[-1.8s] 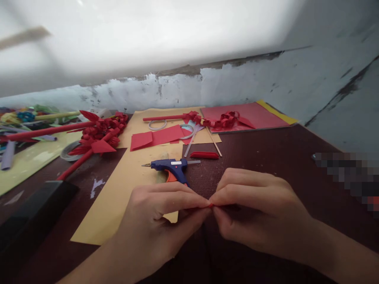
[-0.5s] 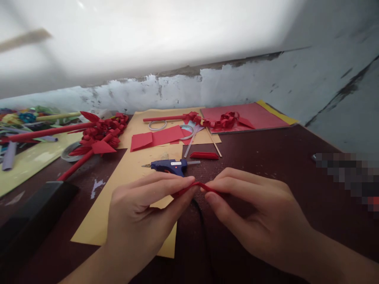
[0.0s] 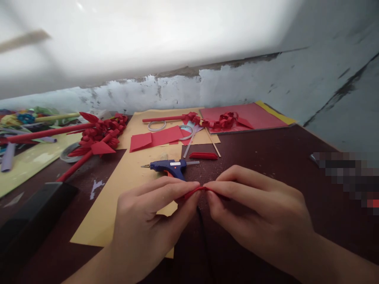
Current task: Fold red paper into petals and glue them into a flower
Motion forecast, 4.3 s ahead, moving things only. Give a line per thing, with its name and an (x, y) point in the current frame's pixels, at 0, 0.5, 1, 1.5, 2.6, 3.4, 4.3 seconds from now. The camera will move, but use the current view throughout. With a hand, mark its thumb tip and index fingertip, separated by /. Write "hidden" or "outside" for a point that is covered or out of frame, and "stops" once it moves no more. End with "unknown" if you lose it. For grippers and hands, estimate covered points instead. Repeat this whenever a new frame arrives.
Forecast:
small folded red paper petal: (200, 189) (198, 193) (203, 197) (201, 192) (197, 185) (198, 190) (202, 187)
left hand: (193, 192)/(202, 188) (189, 195)/(198, 192) (190, 214)/(200, 191) (191, 197)/(200, 174) (183, 186)/(191, 172) (192, 189)/(203, 182) (196, 193)/(207, 183)
right hand: (211, 190)/(204, 195) (201, 197)/(205, 224) (193, 217)/(185, 211) (198, 199)/(191, 199) (201, 195)/(193, 187) (202, 195)/(197, 192) (201, 197)/(205, 182)

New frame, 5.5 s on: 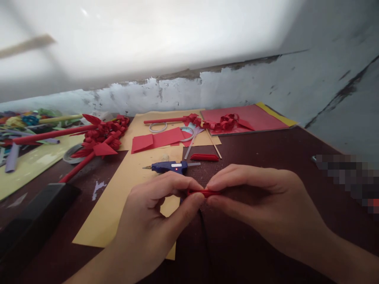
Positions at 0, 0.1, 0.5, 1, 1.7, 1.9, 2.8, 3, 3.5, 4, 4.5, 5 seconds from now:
small folded red paper petal: (205, 192) (206, 193) (203, 190) (202, 190) (206, 199) (212, 186) (240, 148) (241, 149) (244, 148) (242, 157) (236, 174) (235, 181)
red paper strip with slanted ends: (205, 157) (205, 157) (205, 157) (205, 157) (205, 157) (205, 157) (219, 159) (219, 159) (222, 155) (219, 164) (219, 170) (219, 168)
left hand: (197, 192)/(204, 194) (198, 194)/(205, 194) (197, 194)/(200, 190) (195, 191)/(199, 191) (199, 201)/(208, 200) (193, 191)/(201, 186) (215, 167)/(213, 156) (214, 165)/(213, 155) (226, 157)/(222, 152) (230, 165)/(215, 167) (226, 172)/(221, 170) (224, 169)/(222, 168)
right hand: (205, 204)/(206, 192) (206, 204)/(207, 193) (207, 193)/(210, 190) (209, 192)/(210, 192) (212, 199)/(208, 205) (220, 184)/(218, 188) (243, 149)/(239, 151) (244, 148)/(240, 153) (249, 144)/(242, 147) (242, 150)/(238, 156) (230, 160)/(224, 160) (226, 166)/(219, 162)

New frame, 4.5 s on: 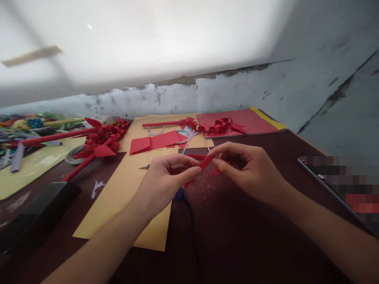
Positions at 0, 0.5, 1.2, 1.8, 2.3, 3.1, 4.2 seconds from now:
small folded red paper petal: (216, 171) (214, 177) (217, 171) (216, 176) (211, 182) (208, 167) (207, 171)
red paper strip with slanted ends: (200, 167) (200, 166) (198, 156) (202, 163) (200, 172) (195, 181) (196, 188)
left hand: (206, 169)/(203, 168) (204, 167)/(203, 166) (196, 161)/(194, 152) (203, 169)/(197, 172) (204, 177)/(205, 181) (201, 173)/(200, 179) (195, 183)/(202, 171)
right hand: (211, 159)/(207, 159) (207, 164)/(202, 161) (211, 155)/(209, 151) (211, 161)/(207, 158) (202, 172)/(202, 171) (202, 173)/(203, 171) (204, 169)/(206, 170)

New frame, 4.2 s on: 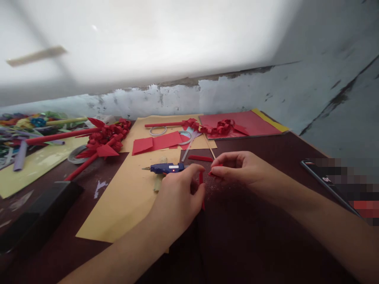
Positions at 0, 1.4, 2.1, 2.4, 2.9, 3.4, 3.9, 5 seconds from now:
small folded red paper petal: (213, 173) (213, 171) (224, 183) (225, 196) (225, 193) (226, 185) stops
red paper strip with slanted ends: (202, 189) (211, 194) stops
left hand: (200, 184)/(207, 173) (204, 190)/(216, 197) (204, 196)/(214, 185) (210, 208)/(217, 180) (212, 211)/(218, 183) (208, 209)/(216, 188) (208, 208)/(211, 204) (206, 200)/(213, 204)
right hand: (210, 171)/(211, 172) (212, 166)/(213, 169) (226, 184)/(226, 188) (229, 196)/(222, 199) (228, 198)/(217, 197) (226, 189)/(213, 182) (226, 190)/(212, 182) (223, 190)/(210, 182)

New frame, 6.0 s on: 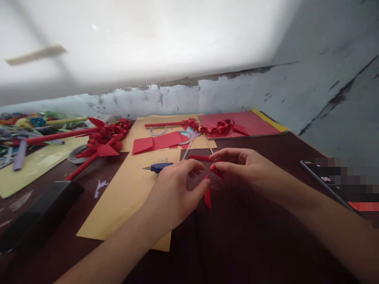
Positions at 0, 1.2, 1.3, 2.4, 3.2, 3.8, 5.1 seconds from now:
small folded red paper petal: (214, 169) (158, 196) (158, 196) (170, 168) (160, 158) (162, 151) (167, 148)
blue hot glue gun: (166, 168) (164, 170) (165, 170) (212, 140) (216, 135) (221, 139) (220, 149)
left hand: (206, 179)/(207, 174) (156, 197)/(156, 200) (156, 197)/(156, 200) (171, 167)/(166, 167) (166, 149)/(164, 145) (165, 152)/(159, 151) (171, 153)/(166, 150)
right hand: (213, 164)/(208, 160) (167, 185)/(173, 174) (166, 182)/(173, 172) (207, 154)/(224, 148) (213, 144)/(214, 149) (212, 150)/(219, 157) (203, 159)/(209, 168)

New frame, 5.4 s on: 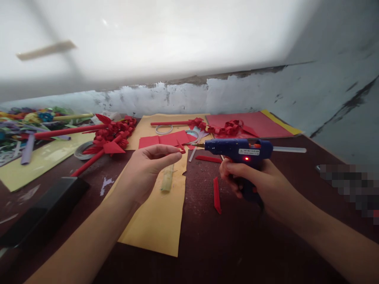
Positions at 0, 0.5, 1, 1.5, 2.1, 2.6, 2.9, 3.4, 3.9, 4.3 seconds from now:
left hand: (184, 154)/(178, 152) (186, 153)/(179, 152) (185, 151)/(179, 150) (183, 152)/(184, 148) (190, 155)/(186, 156) stops
right hand: (221, 162)/(226, 174) (218, 164)/(229, 177) (220, 162)/(229, 176) (220, 163)/(227, 172) (219, 165)/(229, 179) (218, 168)/(231, 179) (218, 168)/(233, 180) (219, 168)/(235, 184) stops

